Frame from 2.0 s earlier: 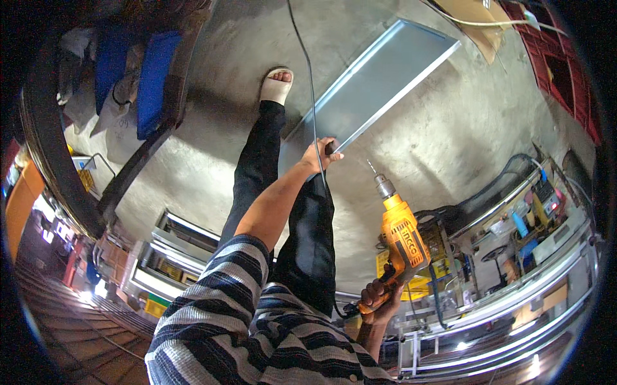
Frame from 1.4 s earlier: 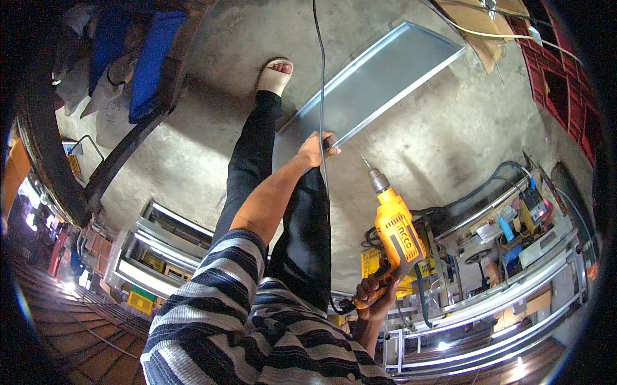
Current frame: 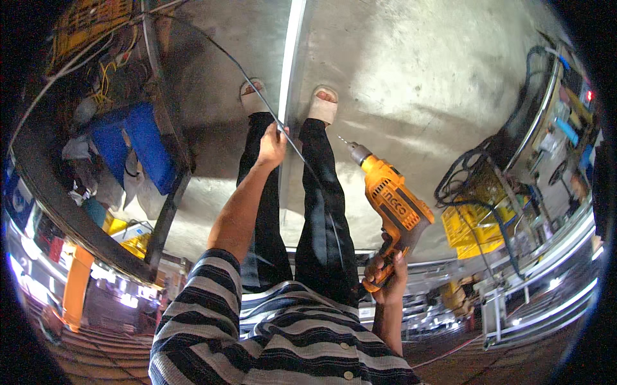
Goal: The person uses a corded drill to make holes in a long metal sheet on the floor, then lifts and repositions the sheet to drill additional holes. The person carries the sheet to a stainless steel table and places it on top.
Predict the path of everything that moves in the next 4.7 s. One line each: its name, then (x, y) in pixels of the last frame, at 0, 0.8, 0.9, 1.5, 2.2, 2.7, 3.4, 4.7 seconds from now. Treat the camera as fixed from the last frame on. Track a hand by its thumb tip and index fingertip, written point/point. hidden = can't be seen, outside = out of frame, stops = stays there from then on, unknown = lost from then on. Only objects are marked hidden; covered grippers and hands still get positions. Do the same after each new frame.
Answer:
orange corded drill: (395, 205) (387, 207) (388, 207) (413, 188) (410, 178) (415, 180) (423, 149) (416, 166)
long metal sheet: (285, 106) (272, 105) (284, 108) (322, 93) (321, 95) (324, 94) (316, 122) (315, 108)
left hand: (285, 130)/(281, 127) (281, 131)/(273, 124) (290, 135)/(285, 125) (335, 145)/(324, 133) (338, 146)/(323, 131) (334, 153)/(321, 138) (346, 151)/(333, 138) (327, 159)/(317, 146)
right hand: (400, 252)/(389, 251) (392, 253)/(376, 238) (394, 252)/(378, 239) (427, 241)/(409, 228) (430, 229)/(411, 232) (435, 229)/(415, 233) (458, 189)/(435, 184) (447, 204)/(425, 204)

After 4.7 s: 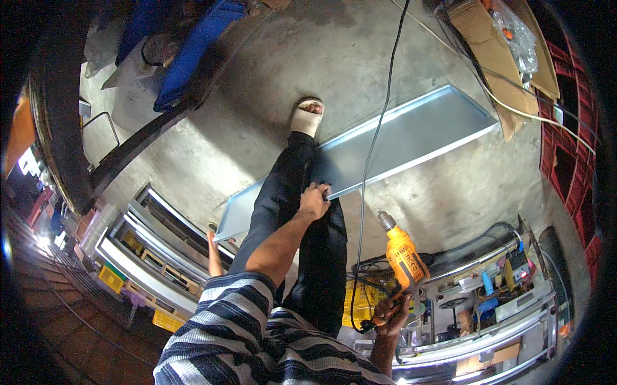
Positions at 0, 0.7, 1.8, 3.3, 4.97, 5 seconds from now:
orange corded drill: (405, 262) (407, 272) (462, 376) (464, 378) (361, 357) (358, 354)
long metal sheet: (352, 159) (338, 95) (317, 148) (249, 188) (263, 233) (262, 234)
left hand: (328, 202)/(328, 186) (281, 143)/(281, 135) (286, 191)/(293, 185) (263, 240)/(267, 234) (268, 250)/(273, 236) (267, 250)/(272, 236)
right hand: (411, 296)/(396, 288) (396, 310)/(389, 291) outside outside outside/(383, 382) outside/(381, 380)

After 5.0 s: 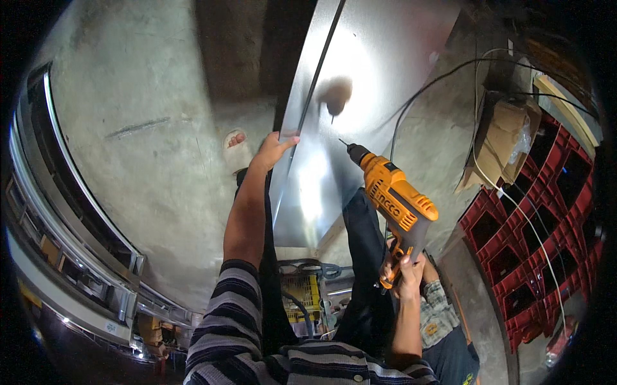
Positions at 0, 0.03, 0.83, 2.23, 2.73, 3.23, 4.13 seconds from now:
orange corded drill: (397, 200) (396, 198) (372, 189) (336, 198) (332, 197) (329, 200) (326, 198)
long metal sheet: (342, 111) (342, 111) (351, 111) (349, 124) stops
left hand: (299, 139)/(297, 135) (298, 139)/(297, 135) (310, 133)/(290, 124) (339, 185)/(341, 188) (334, 183)/(338, 185) (330, 186)/(337, 188) (327, 181)/(333, 183)
right hand: (407, 256)/(396, 245) (403, 253)/(394, 243) (378, 235)/(385, 225) (338, 244)/(341, 232) (331, 243)/(338, 231) (334, 247)/(342, 235) (328, 243)/(336, 236)

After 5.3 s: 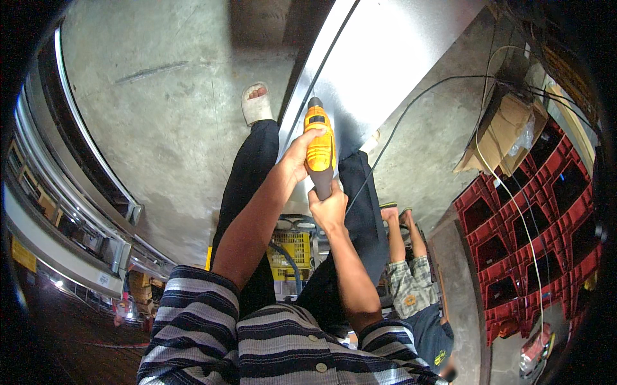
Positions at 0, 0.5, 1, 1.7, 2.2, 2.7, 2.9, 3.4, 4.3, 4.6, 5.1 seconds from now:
orange corded drill: (319, 146) (319, 145) (323, 140) (324, 145) (329, 144) (319, 142) (327, 142) (328, 137) (341, 147) (315, 143) (342, 145)
left hand: (323, 129)/(329, 134) (324, 128)/(330, 132) (329, 124)/(332, 129) (319, 132)/(332, 136) (328, 131)/(335, 135) (317, 127)/(327, 131) (326, 129)/(331, 134) (328, 123)/(332, 129) (266, 125)/(272, 124) (263, 122)/(271, 120) (273, 82)/(272, 86)
right hand: (315, 190)/(322, 186) (314, 189)/(321, 186) (316, 182)/(322, 179) (338, 193)/(344, 167) (333, 193)/(338, 171) (326, 188)/(332, 168) (322, 195)/(325, 177) (318, 189)/(321, 176) (321, 183)/(322, 166) (308, 192)/(318, 175) (341, 204)/(347, 195)

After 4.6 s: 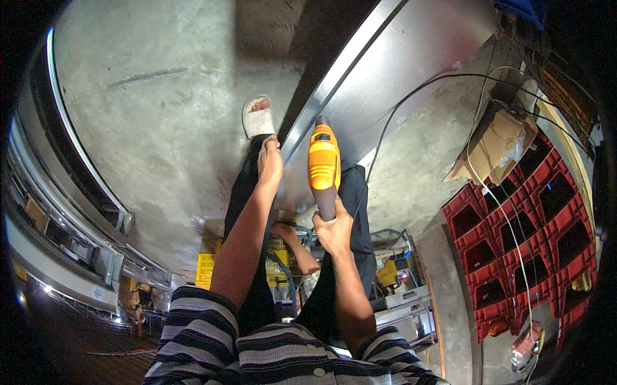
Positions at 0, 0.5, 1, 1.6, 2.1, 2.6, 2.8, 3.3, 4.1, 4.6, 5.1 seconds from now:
orange corded drill: (324, 164) (354, 170) (440, 238) (506, 279) hidden hidden hidden hidden hidden hidden hidden
long metal sheet: (352, 111) (348, 109) (367, 110) (392, 101) (397, 110) (427, 98) (446, 88) (446, 127) (437, 182) (420, 194) (418, 165)
left hand: (269, 139)/(275, 136) (280, 98)/(276, 100) (332, 110)/(316, 123) (336, 163)/(324, 166) (332, 183)/(323, 178) (355, 177)/(351, 163) (370, 173)/(366, 161) (378, 206)/(376, 195) (401, 234)/(406, 218) (409, 221)/(410, 217) (412, 195)/(411, 196)
right hand: (317, 212)/(326, 195) (352, 227)/(358, 218) (422, 289)/(425, 282) (473, 309)/(475, 304) (564, 309)/(571, 292) unknown

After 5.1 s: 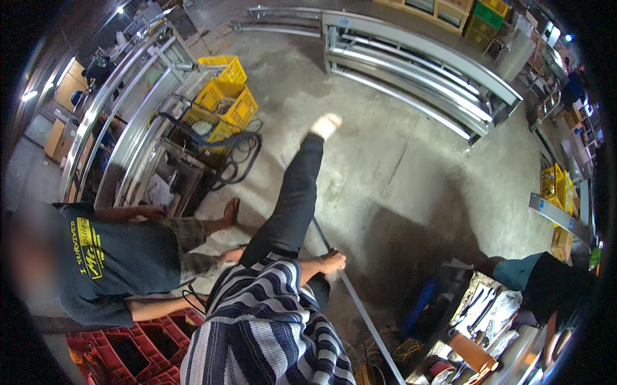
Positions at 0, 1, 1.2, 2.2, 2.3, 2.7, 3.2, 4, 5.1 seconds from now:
long metal sheet: (342, 274) (333, 287) (334, 275) (265, 179) (251, 172) (218, 147) (229, 141) (230, 148) (185, 196)
left hand: (339, 268)/(337, 268) (308, 227)/(315, 233) (307, 216)/(313, 221) (226, 108)/(227, 101) (216, 90)/(213, 86) (208, 125)/(227, 115) (186, 145)/(192, 153) (195, 145)/(190, 154) (168, 176)/(176, 187)
right hand: outside outside outside (347, 149)/(415, 141) (340, 136)/(409, 119) (178, 94)/(238, 46) outside (400, 142)/(399, 143) (208, 143)/(238, 107)

